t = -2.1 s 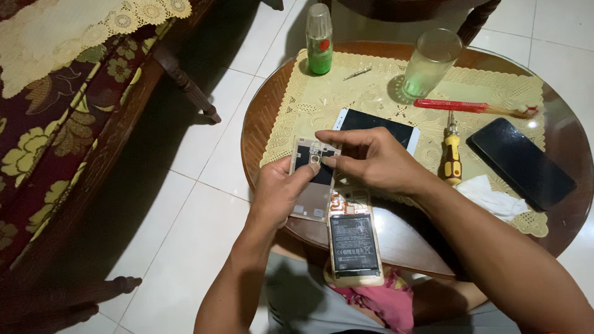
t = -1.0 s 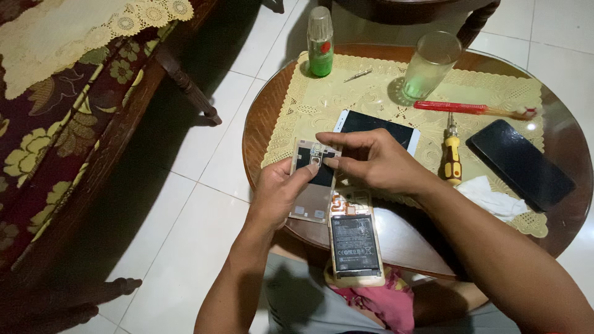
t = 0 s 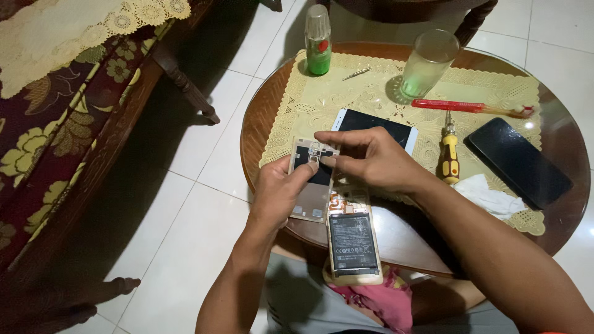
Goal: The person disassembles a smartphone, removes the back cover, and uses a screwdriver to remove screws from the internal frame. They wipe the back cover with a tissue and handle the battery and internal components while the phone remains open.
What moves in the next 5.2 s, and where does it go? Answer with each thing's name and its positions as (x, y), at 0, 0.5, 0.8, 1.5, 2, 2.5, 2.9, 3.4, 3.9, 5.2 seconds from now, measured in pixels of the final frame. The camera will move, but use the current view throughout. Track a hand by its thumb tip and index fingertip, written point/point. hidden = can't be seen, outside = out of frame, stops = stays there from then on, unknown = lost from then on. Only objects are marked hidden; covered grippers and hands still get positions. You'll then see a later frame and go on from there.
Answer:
phone back cover with black patch: (312, 180) (312, 181) (313, 180) (313, 179) (311, 181) (294, 150) (280, 147) (248, 171) (302, 171) (388, 200)
crumpled white tissue: (488, 197) (488, 197) (488, 197) (488, 197) (488, 197) (488, 197) (488, 197) (487, 196) (487, 199) (416, 209)
left hand: (314, 163)/(320, 160) (313, 163)/(320, 163) (312, 169)/(320, 163) (311, 165)/(319, 160) (309, 166)/(318, 163) (305, 180)/(273, 131) (292, 176)/(255, 129) (263, 186)/(250, 162) (268, 160)/(312, 141) (347, 199)/(397, 176)
right hand: (329, 162)/(316, 139) (330, 163)/(316, 139) (326, 163)/(316, 139) (328, 166)/(316, 139) (331, 157)/(319, 137) (347, 133)/(335, 108) (533, 122)/(495, 119) (495, 223)/(511, 197) (494, 211)/(492, 199) (417, 238)/(423, 230)

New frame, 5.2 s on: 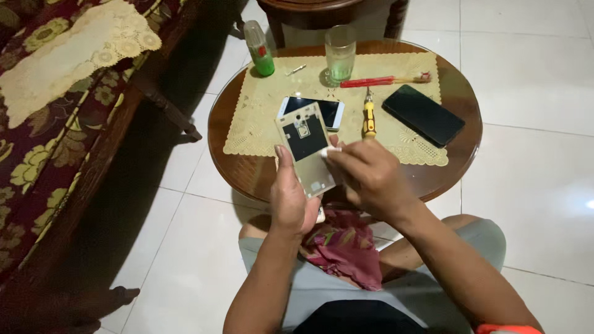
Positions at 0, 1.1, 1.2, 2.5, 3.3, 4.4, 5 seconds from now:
phone back cover with black patch: (309, 149) (286, 138) (285, 140) (285, 140) (288, 152) (277, 140) (278, 112)
crumpled white tissue: (329, 152) (293, 169) (307, 136) (280, 155) (285, 142) (302, 140) (325, 145)
left hand: (275, 149)/(315, 132) (255, 145)/(298, 122) (256, 143)/(296, 121) (254, 150)/(298, 133) (257, 145)/(292, 131) (251, 140)/(285, 120) (250, 108)/(295, 97)
right hand: (333, 174)/(328, 160) (304, 184)/(288, 169) (306, 153)/(302, 141) (283, 175)/(278, 158) (298, 153)/(292, 140) (314, 161)/(297, 143) (329, 152)/(322, 147)

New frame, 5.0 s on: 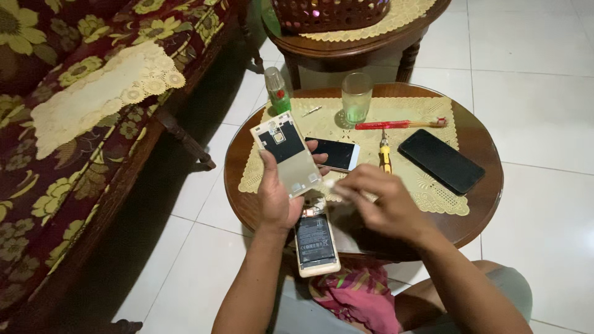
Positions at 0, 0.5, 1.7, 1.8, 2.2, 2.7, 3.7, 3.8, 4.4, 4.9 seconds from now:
phone back cover with black patch: (287, 155) (295, 152) (307, 170) (309, 173) (323, 189) (308, 184) (258, 167) stops
open gold smartphone with exposed battery: (315, 234) (315, 234) (315, 234) (315, 234) (315, 234) (315, 234) (315, 234) (315, 234) (311, 229) (312, 222)
crumpled white tissue: (334, 186) (316, 175) hidden hidden (322, 140) (349, 162) (398, 202) stops
left hand: (260, 151)/(304, 138) (253, 154)/(309, 135) (315, 177)/(317, 168) (317, 180)/(320, 171) (328, 198)/(335, 196) (311, 195)/(317, 190) (235, 158)/(235, 147) (227, 178)/(238, 175) (277, 266)/(273, 248) (291, 273)/(296, 263)
right hand: (338, 193)/(331, 189) (321, 195)/(318, 183) (330, 179)/(329, 161) (332, 170)/(330, 153) (333, 150)/(327, 141) (339, 131)/(332, 125) (407, 230)/(398, 215) (376, 252)/(380, 233) (290, 263)/(302, 221) (311, 254)/(323, 216)

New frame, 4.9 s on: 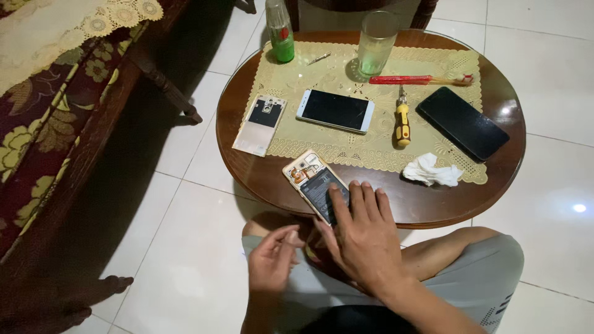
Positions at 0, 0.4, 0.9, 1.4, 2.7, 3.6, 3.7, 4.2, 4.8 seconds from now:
open gold smartphone with exposed battery: (317, 188) (320, 190) (323, 147) (333, 143) (330, 58) (337, 74) (335, 75) (334, 74) (336, 63)
left hand: (293, 239)/(298, 229) (325, 240)/(327, 223) (282, 158)/(318, 177) (311, 142)/(345, 120) (338, 59)/(322, 48) (339, 62)/(314, 4) (333, 62)/(307, 8) (336, 68)/(310, 3) (334, 63)/(312, 9)
right hand: (320, 223)/(337, 183) (337, 229)/(351, 182) (339, 195)/(374, 152) (343, 185)/(373, 147) (345, 99)/(328, 71) (345, 117)/(339, 70) (345, 118)/(340, 67) (344, 117)/(341, 70) (346, 107)/(342, 59)

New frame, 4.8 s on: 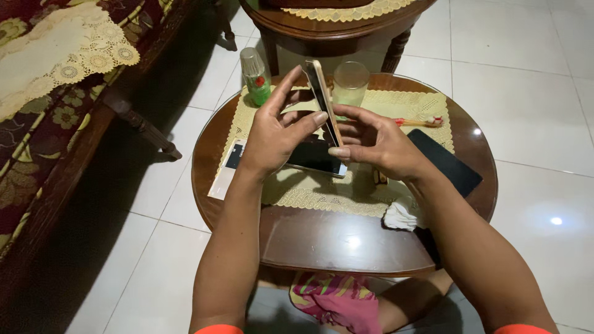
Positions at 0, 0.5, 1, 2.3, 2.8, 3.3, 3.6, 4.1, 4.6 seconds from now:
open gold smartphone with exposed battery: (324, 107) (323, 106) (323, 105) (326, 168) (338, 186) (337, 111) (340, 116) stops
left hand: (323, 117)/(301, 67) (318, 115)/(294, 70) (317, 114)/(296, 71) (308, 121)/(319, 134) (332, 193)/(359, 154) (335, 123)/(335, 105) (341, 130)/(340, 108) (342, 137)/(334, 105) (340, 131)/(332, 103)
right hand: (336, 155)/(330, 108) (338, 154)/(333, 108) (341, 155)/(333, 110) (374, 184)/(335, 143) (384, 179)/(349, 149) (361, 114)/(369, 81) (357, 121)/(360, 80) (364, 125)/(370, 72) (367, 118)/(367, 73)

